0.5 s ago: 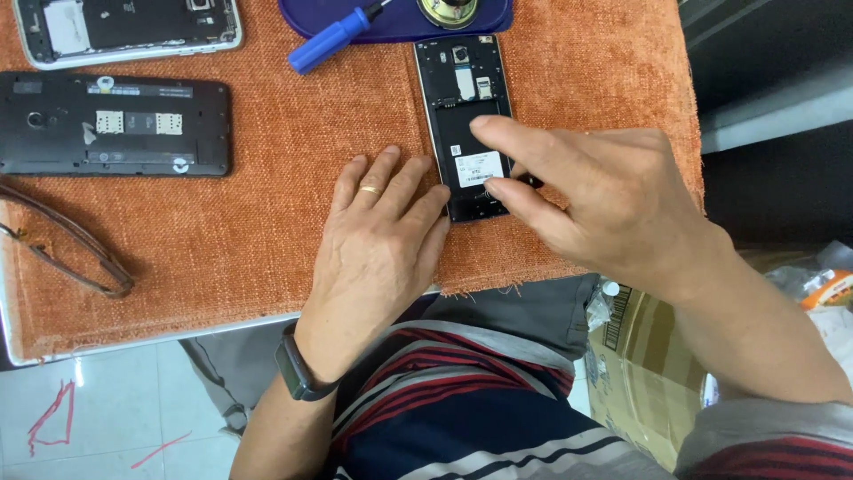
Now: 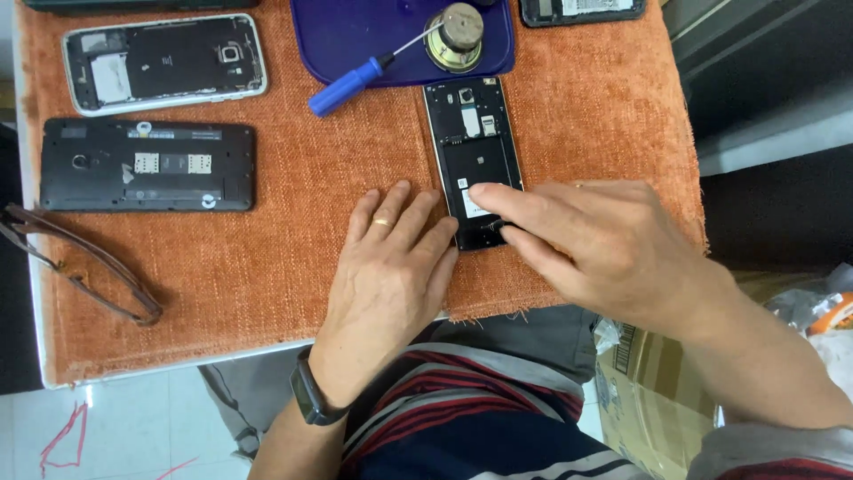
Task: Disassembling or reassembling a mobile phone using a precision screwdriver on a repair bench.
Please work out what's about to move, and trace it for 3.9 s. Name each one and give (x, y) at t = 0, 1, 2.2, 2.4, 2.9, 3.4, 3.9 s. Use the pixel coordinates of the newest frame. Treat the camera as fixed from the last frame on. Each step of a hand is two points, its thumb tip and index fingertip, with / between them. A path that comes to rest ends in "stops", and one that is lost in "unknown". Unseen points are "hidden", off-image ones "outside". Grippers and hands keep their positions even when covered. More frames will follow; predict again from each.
black precision screwdriver: (549, 155) (577, 54) (522, 17) (524, 17) (522, 22) (532, 21) (531, 28)
left hand: (455, 248)/(453, 220) (458, 248)/(456, 220) (462, 252)/(458, 222) (461, 252)/(457, 223) (460, 251)/(456, 222) (389, 121)/(380, 61) (378, 79)/(377, 50)
right hand: (504, 221)/(484, 190) (593, 18)/outside outside outside outside outside (552, 0)/outside

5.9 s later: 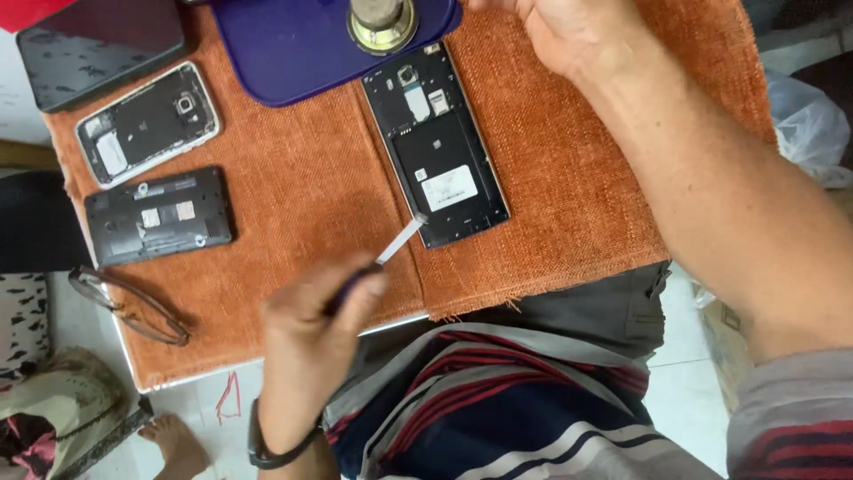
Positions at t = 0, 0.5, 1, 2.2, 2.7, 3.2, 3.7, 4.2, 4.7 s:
black precision screwdriver: hidden (571, 50) (619, 165) (583, 207) (573, 220) (562, 228) (559, 225) (554, 241) (557, 243)
blue-handled screwdriver: (369, 272) (414, 280) (419, 278) (419, 271) (422, 268) (424, 267) (415, 267) (400, 262) (399, 266)
left hand: (384, 286)/(372, 258) (433, 278)/(424, 260) (438, 274)/(426, 258) (434, 271)/(427, 257) (436, 270)/(425, 257) (437, 270)/(428, 259) (429, 270)/(425, 257) (418, 266)/(412, 252) (416, 263)/(412, 248)

